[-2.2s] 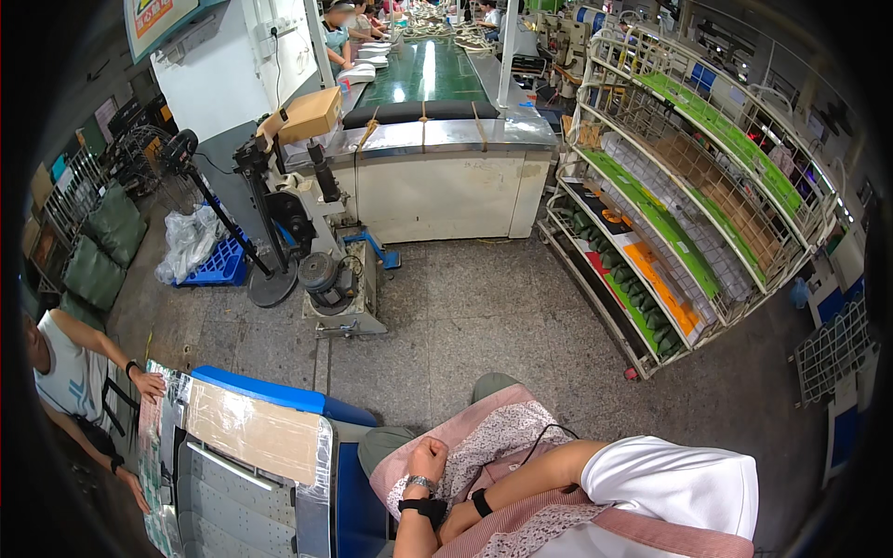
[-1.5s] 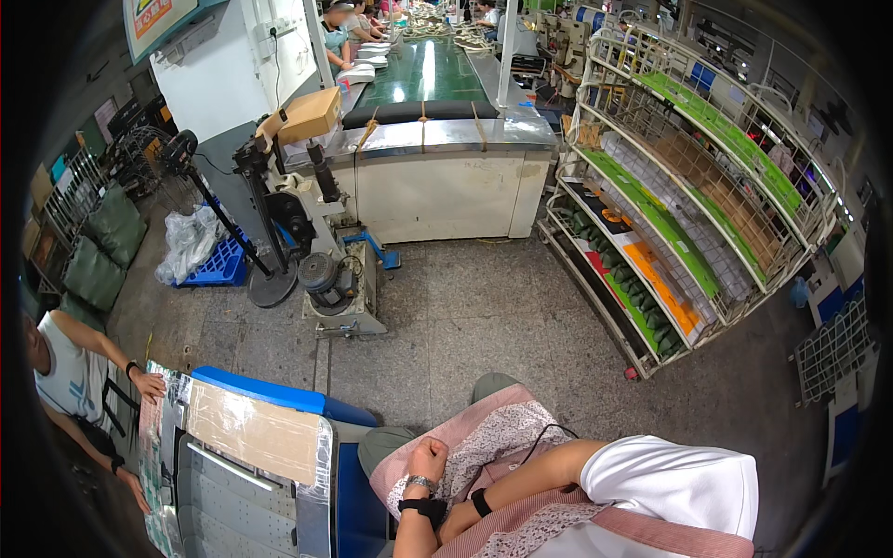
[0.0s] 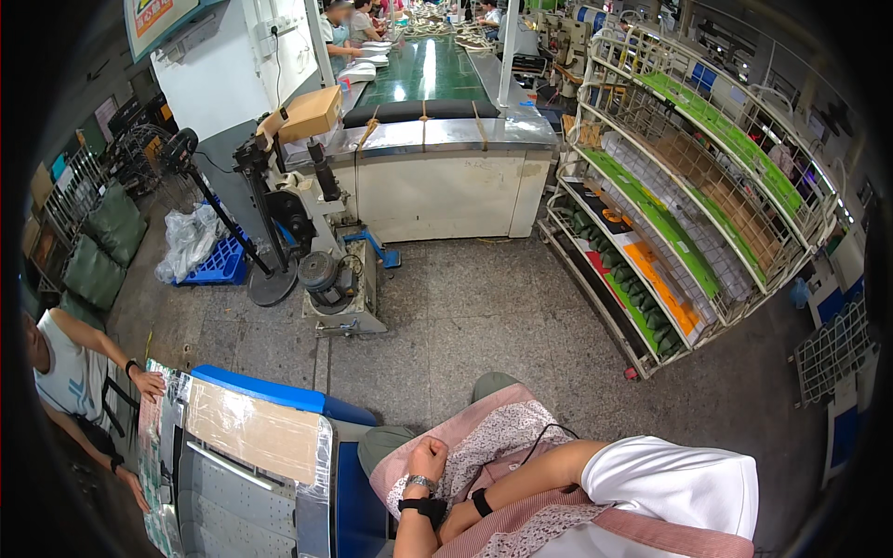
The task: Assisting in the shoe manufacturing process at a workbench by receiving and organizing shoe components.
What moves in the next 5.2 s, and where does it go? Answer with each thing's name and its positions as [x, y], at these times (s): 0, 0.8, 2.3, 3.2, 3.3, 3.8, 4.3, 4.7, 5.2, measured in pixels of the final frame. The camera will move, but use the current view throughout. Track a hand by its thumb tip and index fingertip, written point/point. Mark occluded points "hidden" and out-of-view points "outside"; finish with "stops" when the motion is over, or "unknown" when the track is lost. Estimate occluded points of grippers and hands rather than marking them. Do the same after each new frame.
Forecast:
right hand: [458, 538]/[450, 538] [460, 540]/[453, 542] [458, 541]/[451, 542] [457, 530]/[451, 532] [453, 529]/[447, 530] [459, 541]/[451, 544] [459, 540]/[451, 544] [462, 540]/[454, 541] [482, 537]/[476, 544]

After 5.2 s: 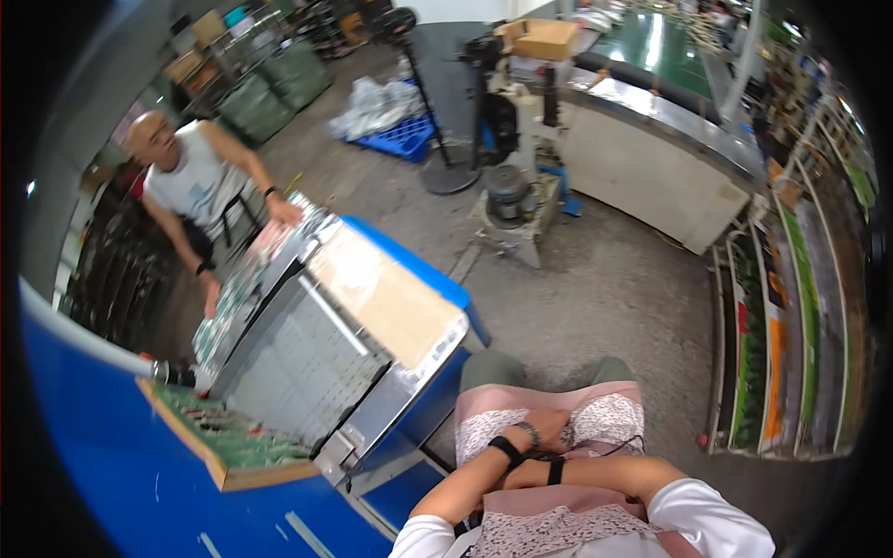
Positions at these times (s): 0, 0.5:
right hand: [510, 500]/[500, 503] [523, 492]/[514, 492]

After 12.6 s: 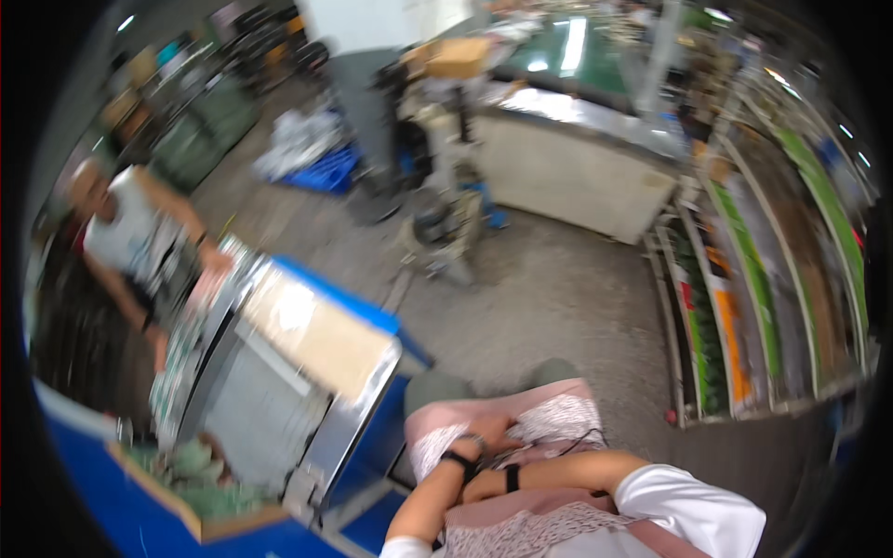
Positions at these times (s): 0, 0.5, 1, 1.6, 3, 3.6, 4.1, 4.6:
left hand: [522, 444]/[511, 427] [529, 441]/[515, 419] [529, 440]/[516, 418] [530, 442]/[516, 418] [531, 440]/[518, 418] [517, 443]/[504, 425] [527, 439]/[515, 419] [471, 386]/[452, 363]

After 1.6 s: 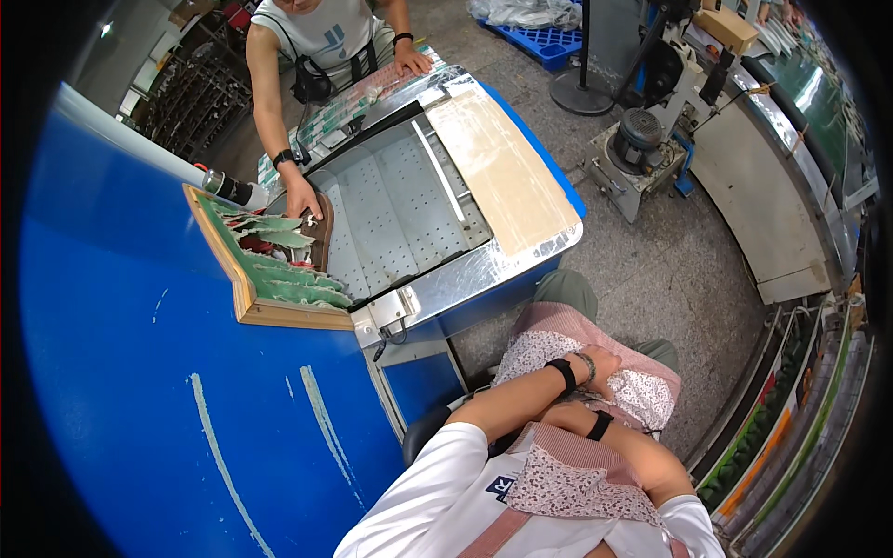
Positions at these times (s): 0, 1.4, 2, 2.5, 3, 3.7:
left hand: [606, 399]/[609, 369] [607, 399]/[611, 371] [596, 392]/[596, 367] [605, 395]/[609, 369] [619, 315]/[619, 283] [555, 271]/[543, 221]
right hand: [540, 432]/[532, 428] [537, 434]/[533, 432] [515, 415]/[518, 412] [536, 435]/[529, 428] [507, 432]/[495, 414] [548, 123]/[538, 103]

